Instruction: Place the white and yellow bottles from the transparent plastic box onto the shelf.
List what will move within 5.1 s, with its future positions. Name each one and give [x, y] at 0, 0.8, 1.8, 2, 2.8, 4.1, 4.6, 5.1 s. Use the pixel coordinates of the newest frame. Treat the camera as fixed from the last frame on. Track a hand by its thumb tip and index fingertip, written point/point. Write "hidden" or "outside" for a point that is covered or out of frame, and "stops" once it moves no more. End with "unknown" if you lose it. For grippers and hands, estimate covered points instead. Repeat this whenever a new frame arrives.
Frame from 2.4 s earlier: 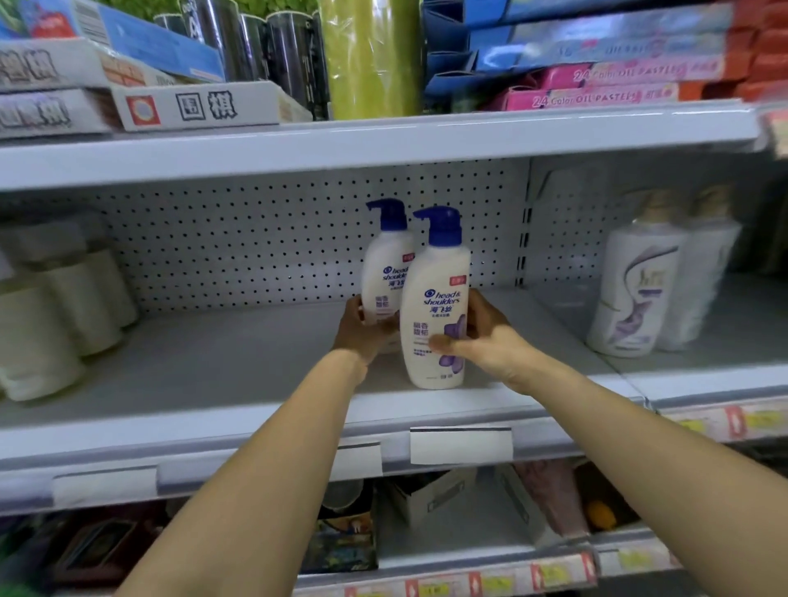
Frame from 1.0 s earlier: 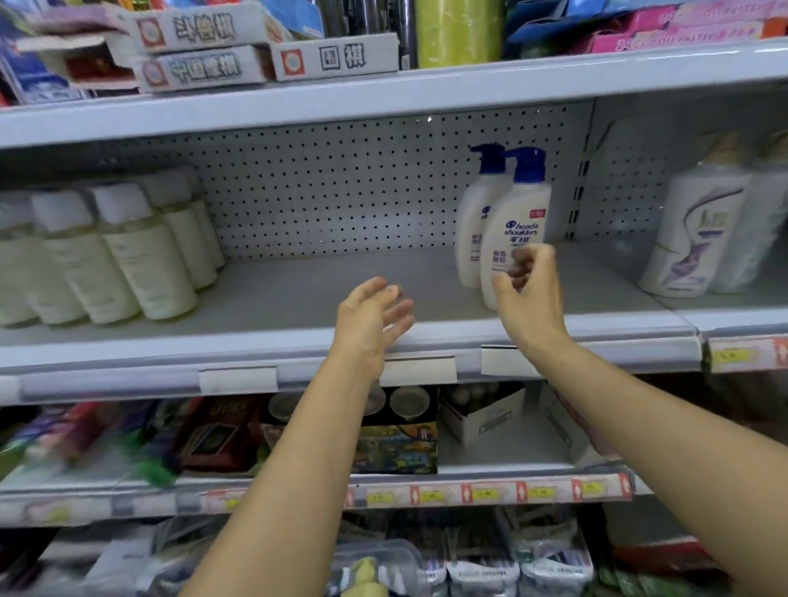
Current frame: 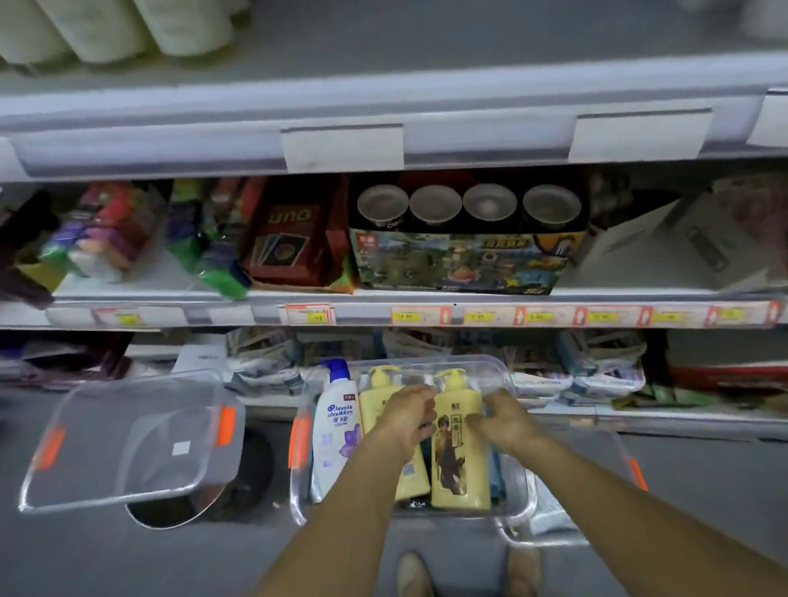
yellow pump bottle with cartoon figure: [459, 443] [468, 419] [623, 239] [766, 168] outside outside outside outside
left hand: [432, 391]/[439, 392] [439, 374]/[450, 390] [651, 139]/[598, 149] outside/[757, 57] outside outside outside [465, 242]/[470, 229]
right hand: [464, 418]/[478, 407] [459, 413]/[472, 403] [669, 219]/[628, 197] outside/[775, 118] outside outside outside [559, 196]/[551, 219]

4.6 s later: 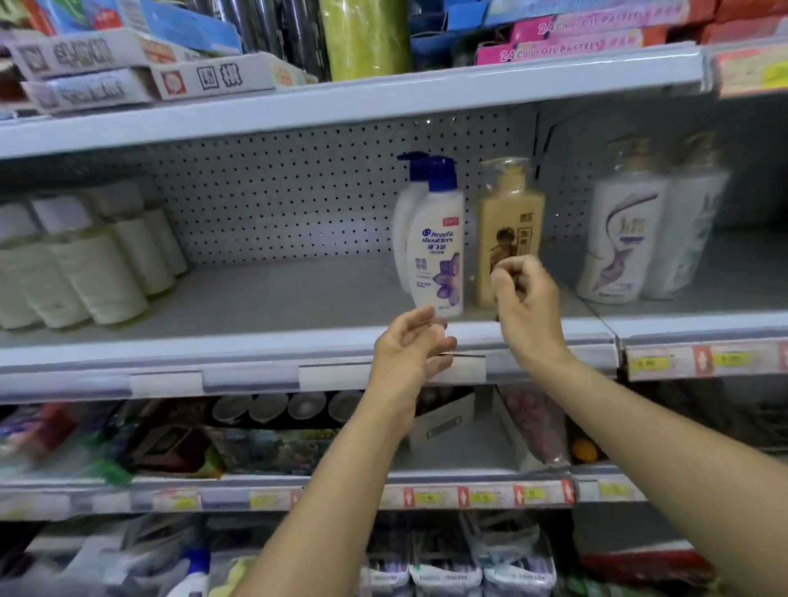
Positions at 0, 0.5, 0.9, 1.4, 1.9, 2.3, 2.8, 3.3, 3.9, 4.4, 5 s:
yellow pump bottle with cartoon figure: [236, 581] [236, 581] [236, 581] outside outside outside [239, 586] [258, 519] [374, 357] [508, 254] [516, 259]
left hand: [439, 328]/[436, 312] [234, 445]/[243, 435] [175, 546]/[184, 542] outside outside [215, 595]/outside [216, 517]/[245, 544] [215, 438]/[241, 461] [336, 287]/[351, 298] [512, 270]/[491, 232] [521, 281]/[504, 269]
right hand: [497, 269]/[494, 270] [292, 414]/[289, 429] [227, 535]/[225, 549] outside outside outside [225, 564]/outside [240, 516]/[251, 540] [374, 398]/[376, 361] [512, 295]/[516, 258] [519, 293]/[522, 270]

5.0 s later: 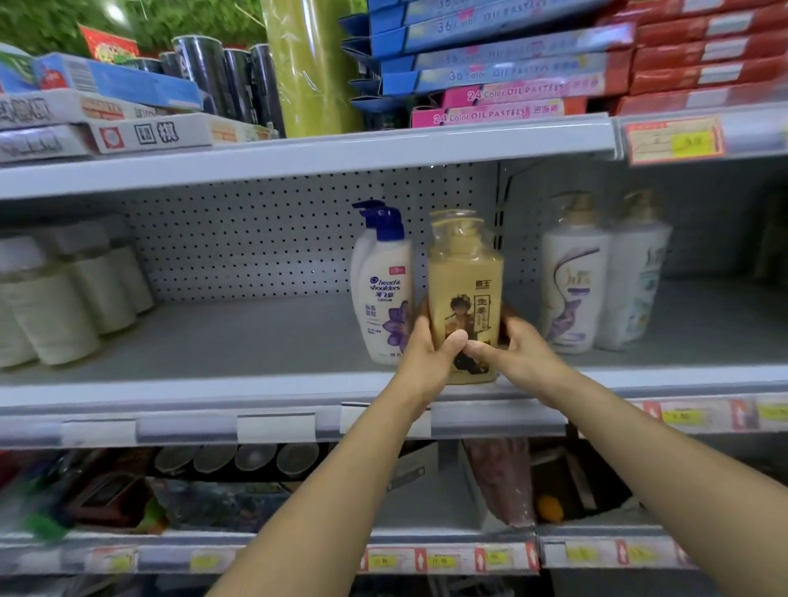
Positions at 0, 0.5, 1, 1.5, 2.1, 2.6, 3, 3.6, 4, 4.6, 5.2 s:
white Head & Shoulders pump bottle: outside outside outside outside outside outside outside outside [287, 512] [360, 295] [368, 305]
left hand: [462, 332]/[448, 319] [431, 339]/[412, 317] [315, 404]/[322, 392] [83, 522]/[94, 515] outside outside outside [135, 586]/[156, 594] [238, 524]/[241, 493] [340, 323]/[327, 282] [354, 330]/[341, 298]
right hand: [462, 344]/[468, 319] [478, 340]/[516, 303] [357, 381]/[347, 367] [166, 512]/[171, 482] outside outside outside outside [222, 556]/[249, 519] [338, 335]/[347, 291] [352, 334]/[371, 306]

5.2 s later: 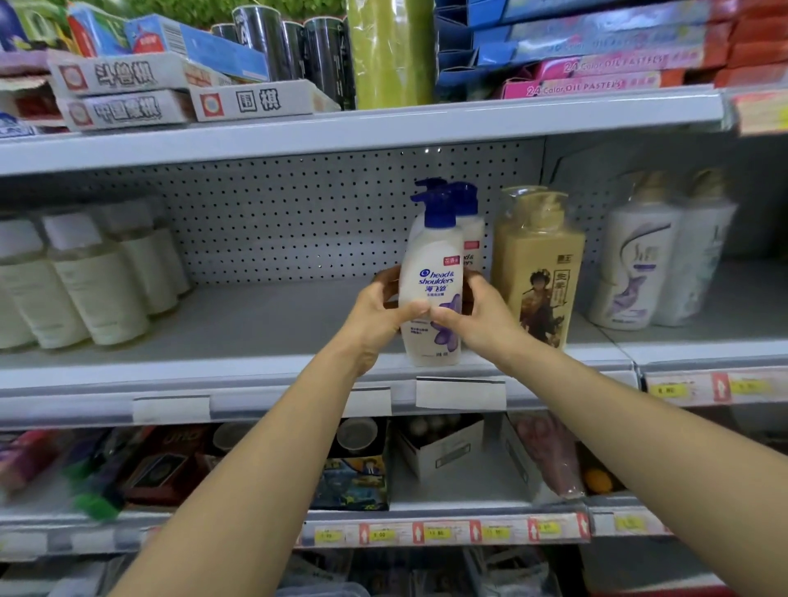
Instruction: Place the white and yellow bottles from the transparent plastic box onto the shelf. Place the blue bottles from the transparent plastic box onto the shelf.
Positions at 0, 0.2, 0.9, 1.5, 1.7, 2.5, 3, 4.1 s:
white Head & Shoulders pump bottle: [432, 283] [432, 287] [439, 300] stops
left hand: [433, 306]/[412, 275] [419, 309]/[404, 287] [263, 422]/[268, 414] outside outside outside outside outside
right hand: [431, 309]/[445, 282] [435, 308]/[459, 285] [324, 397]/[315, 389] outside/[241, 591] outside outside outside outside

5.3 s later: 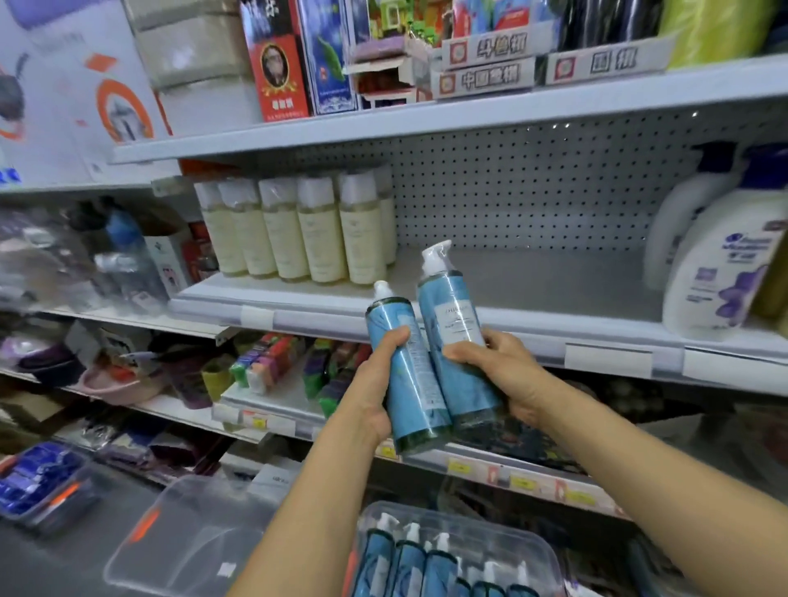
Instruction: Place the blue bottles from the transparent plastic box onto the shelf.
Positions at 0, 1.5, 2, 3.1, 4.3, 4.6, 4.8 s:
blue bottle with white pump: [408, 372] [395, 289] [396, 281] [416, 243] [424, 253] stops
blue bottle with white pump: [457, 345] [438, 233] [446, 228] stops
left hand: [419, 332]/[422, 348] [398, 246]/[415, 277] [387, 241]/[401, 262] [409, 172]/[411, 190] [388, 266]/[399, 272] [400, 313]/[410, 312] [397, 383]/[406, 384]
right hand: [443, 350]/[446, 336] [424, 250]/[438, 231] [435, 230]/[445, 245] [393, 267]/[415, 245] [444, 279]/[448, 267] [438, 318]/[433, 316] [435, 388]/[430, 391]

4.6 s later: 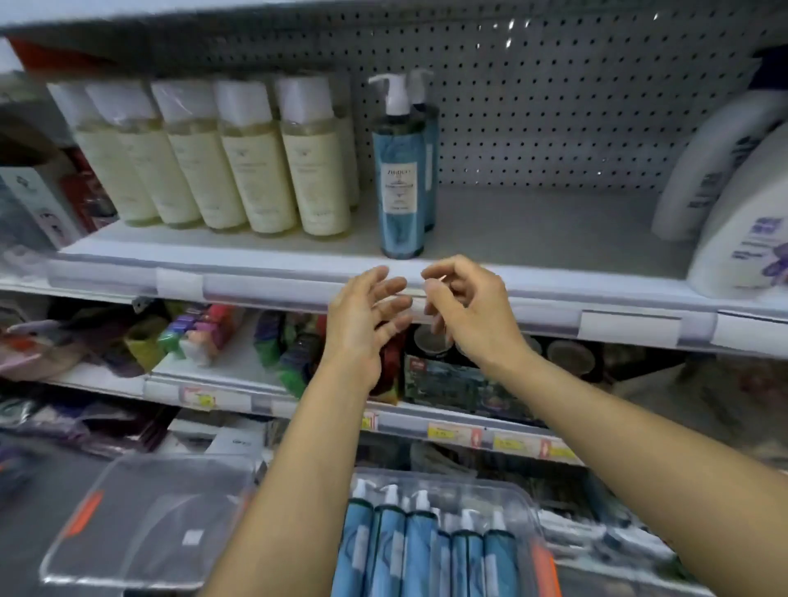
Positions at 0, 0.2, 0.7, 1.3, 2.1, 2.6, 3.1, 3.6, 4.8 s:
blue bottle with white pump: [387, 548] [387, 548] [387, 548] [384, 564] [393, 556] [384, 523] [373, 473] [398, 387] [377, 254]
blue bottle with white pump: [419, 551] [419, 551] [419, 551] [415, 555] [429, 555] [427, 514] [431, 472] [463, 338] [466, 156]
left hand: [378, 274]/[390, 273] [375, 360]/[386, 360] [370, 506]/[379, 507] [409, 511]/[381, 484] [417, 520]/[396, 478] [382, 441]/[381, 450] [366, 366]/[369, 377] [377, 261]/[383, 281] [365, 165]/[362, 190]
right hand: [430, 281]/[425, 280] [424, 366]/[419, 370] [411, 527]/[424, 521] [397, 555]/[443, 538] [424, 570]/[429, 546] [412, 505]/[408, 495] [400, 459]/[397, 430] [414, 326]/[418, 308] [447, 187]/[465, 154]

